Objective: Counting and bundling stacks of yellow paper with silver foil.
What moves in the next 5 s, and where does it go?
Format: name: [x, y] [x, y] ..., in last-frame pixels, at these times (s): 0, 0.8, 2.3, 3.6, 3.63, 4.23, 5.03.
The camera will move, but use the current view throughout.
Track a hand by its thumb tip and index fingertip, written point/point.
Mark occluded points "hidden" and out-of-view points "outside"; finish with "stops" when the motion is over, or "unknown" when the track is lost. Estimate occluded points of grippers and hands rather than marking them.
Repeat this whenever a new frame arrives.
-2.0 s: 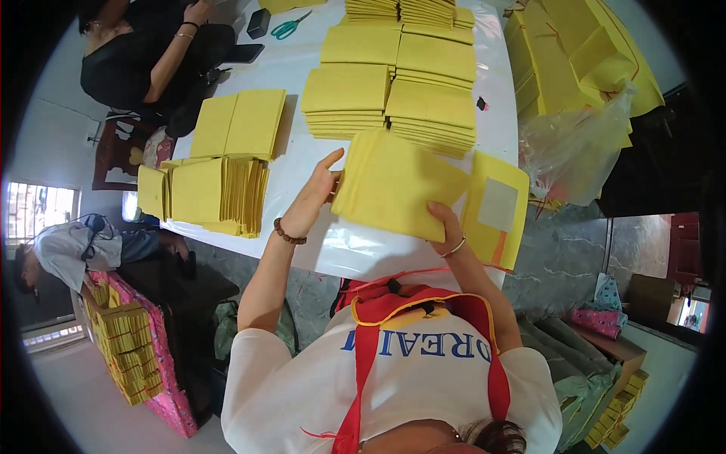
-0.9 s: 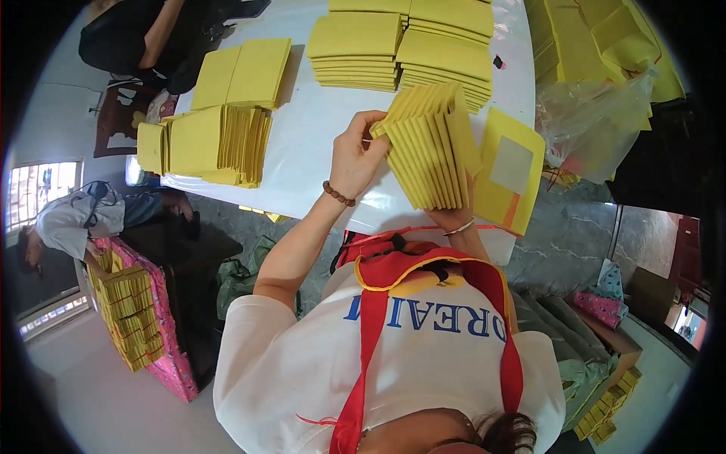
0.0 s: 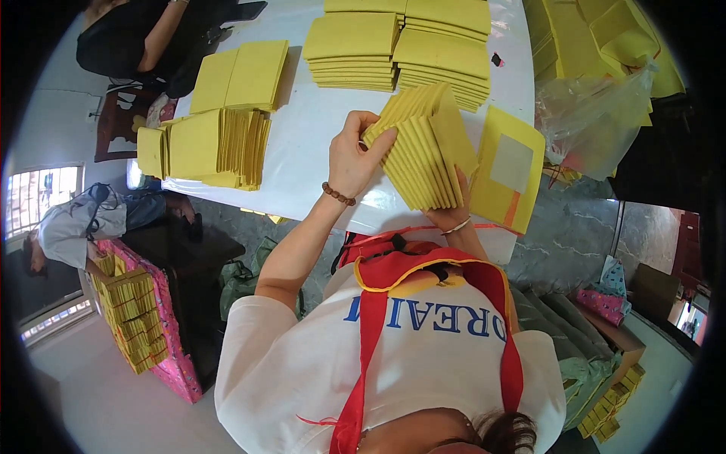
thick stack of folded yellow paper: [420, 145] [417, 146] [413, 141] [443, 130] [434, 125] [375, 24] outside
left hand: [392, 132]/[377, 122] [397, 136]/[370, 121] [390, 136]/[397, 128] [353, 165]/[351, 141] [355, 169]/[352, 141] [344, 53]/[353, 43] outside
right hand: [457, 165]/[432, 153] [450, 166]/[427, 153] [454, 138]/[436, 131] [483, 159]/[467, 138] [475, 158]/[460, 137] [380, 81]/[433, 63] [411, 61]/[414, 49]

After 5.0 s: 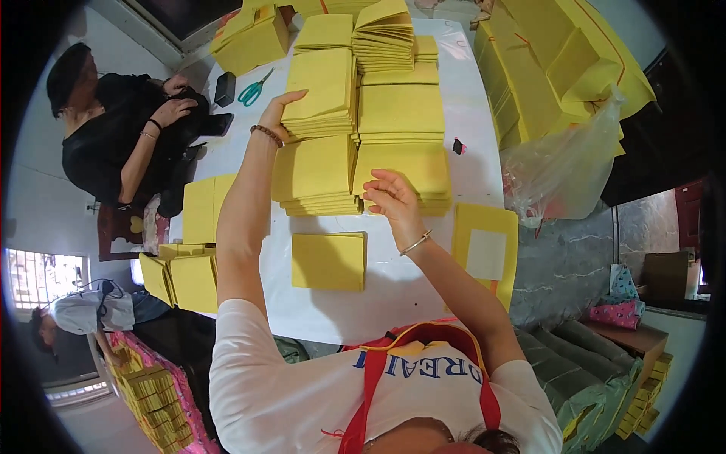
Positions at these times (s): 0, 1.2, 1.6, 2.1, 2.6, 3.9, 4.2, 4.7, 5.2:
thin stack of folded yellow paper: [329, 261] [329, 261] [329, 261] [330, 258] [334, 256] [327, 272] [313, 277] [299, 257] [305, 265]
yellow paper sheet with silver foil: [484, 255] [484, 255] [484, 255] [484, 255] [484, 255] [478, 256] [466, 261] [473, 262] [466, 283]
left hand: [302, 90]/[309, 91] [299, 83]/[301, 86] [261, 94]/[242, 96] [306, 255]/[284, 239] [313, 256]/[304, 245] [299, 273]/[294, 263] [288, 279]/[283, 271] [279, 258]/[261, 247] [424, 265]/[425, 252]
right hand: [370, 192]/[372, 173] outside/[289, 367] outside/[280, 424] [369, 279]/[371, 257] [360, 289]/[363, 265] [498, 270]/[500, 258] [485, 274]/[489, 261] [492, 272]/[496, 260] [486, 289]/[485, 273]

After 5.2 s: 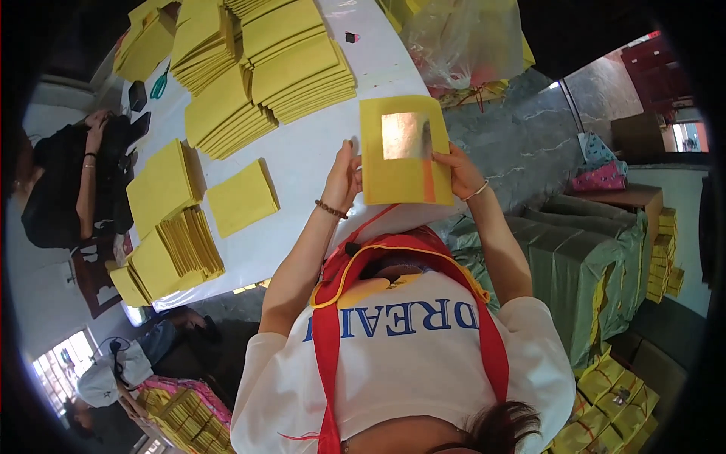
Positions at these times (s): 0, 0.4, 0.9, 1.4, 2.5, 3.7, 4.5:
yellow paper sheet with silver foil: [405, 149] [395, 157] [408, 137] [393, 85] [405, 89] stops
loose red plastic string: [379, 215] [379, 215] [379, 215] [379, 215] [379, 215] [500, 258] [504, 170]
left hand: [354, 147]/[355, 141] [369, 171]/[350, 142] [383, 163]/[376, 133] [348, 190]/[347, 175] [386, 222]/[393, 215] [476, 233]/[479, 231] [513, 103]/[511, 103]
right hand: [433, 152]/[427, 139] [420, 158]/[424, 141] [435, 153]/[436, 128] [412, 92]/[408, 74] [476, 185]/[474, 178] [521, 271]/[514, 264] [537, 242]/[533, 235]

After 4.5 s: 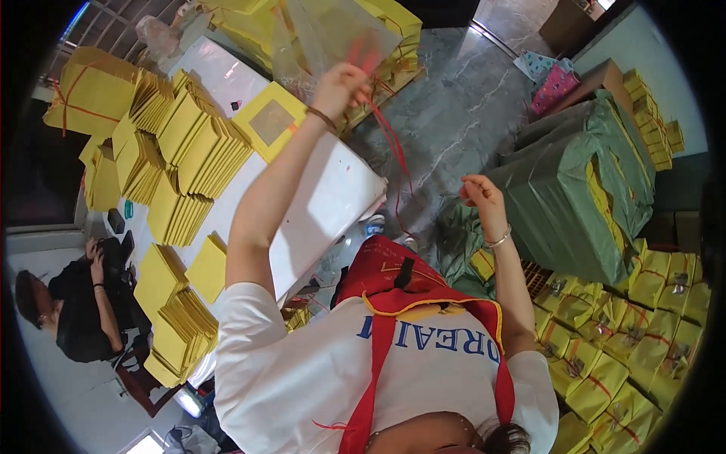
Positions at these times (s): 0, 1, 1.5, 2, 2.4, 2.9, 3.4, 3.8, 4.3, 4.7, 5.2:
loose red plastic string: [392, 138] [284, 53] [331, 121] [320, 106] [345, 111] hidden hidden hidden hidden hidden hidden
left hand: [362, 78]/[364, 79] [271, 39]/[272, 40] [328, 64]/[325, 64] [322, 63]/[322, 64] [305, 65]/[303, 62] [433, 105]/[447, 88] [537, 226]/[554, 206] [547, 237]/[562, 221] [568, 273]/[580, 263] [583, 335]/[592, 326] [583, 334]/[590, 327]
right hand: [469, 182]/[462, 178] [312, 56]/[311, 50] [331, 51]/[326, 40] [329, 66]/[324, 55] [425, 132]/[424, 126] [497, 212]/[495, 204] [537, 300]/[537, 292] [560, 315]/[560, 306] [608, 375]/[611, 366] [636, 428]/[641, 419] [625, 444]/[629, 436]

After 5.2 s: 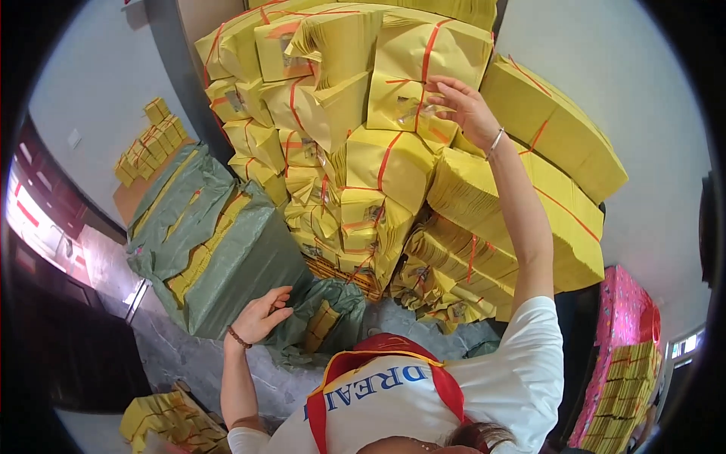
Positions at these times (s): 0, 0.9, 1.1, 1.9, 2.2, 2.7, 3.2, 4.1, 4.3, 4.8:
large yellow paper bundle tied with red string: [551, 123] [551, 123] [551, 123] [537, 123] [533, 117] [537, 122] [542, 122] [546, 150] [540, 173] [546, 189]
left hand: [290, 312]/[288, 289] [346, 287]/[347, 270] [367, 277]/[365, 261] [367, 266]/[362, 257] [374, 255]/[370, 245] [373, 266]/[369, 256] [377, 270]/[372, 260] [382, 285]/[384, 272] [398, 281]/[405, 266] [514, 256]/[518, 248]
right hand: [441, 85]/[429, 80] [523, 77]/[518, 74] [526, 55]/[521, 51] [530, 77]/[526, 76] [521, 72]/[523, 72] [521, 73]/[520, 72] [513, 68]/[518, 69] [564, 91]/[572, 97] [553, 123]/[562, 129] [578, 124]/[562, 144]

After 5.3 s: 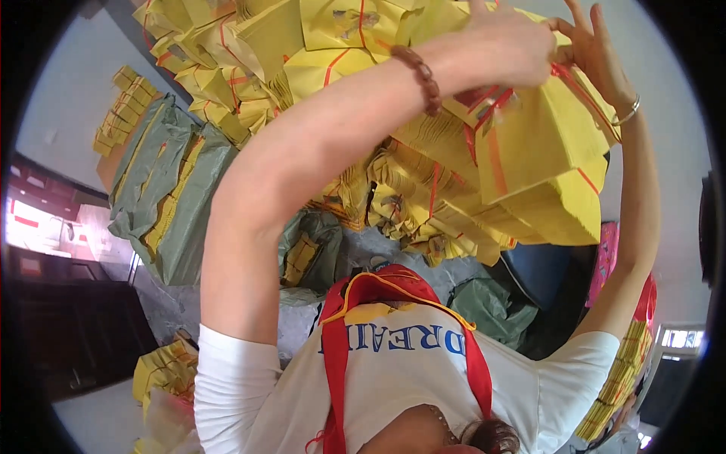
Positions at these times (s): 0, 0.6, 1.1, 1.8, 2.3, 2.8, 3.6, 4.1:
large yellow paper bundle tied with red string: [528, 111] [522, 121] [524, 124] [532, 126] [522, 133] [265, 433] outside outside
left hand: [528, 63]/[529, 55] [570, 76]/[562, 59] [549, 33]/[554, 43] [589, 54]/[568, 54] [474, 86]/[433, 102] [209, 433]/[208, 418] outside outside
right hand: [606, 12]/outside [602, 32]/[574, 1] [610, 197]/[601, 176] [508, 189]/[488, 171] unknown

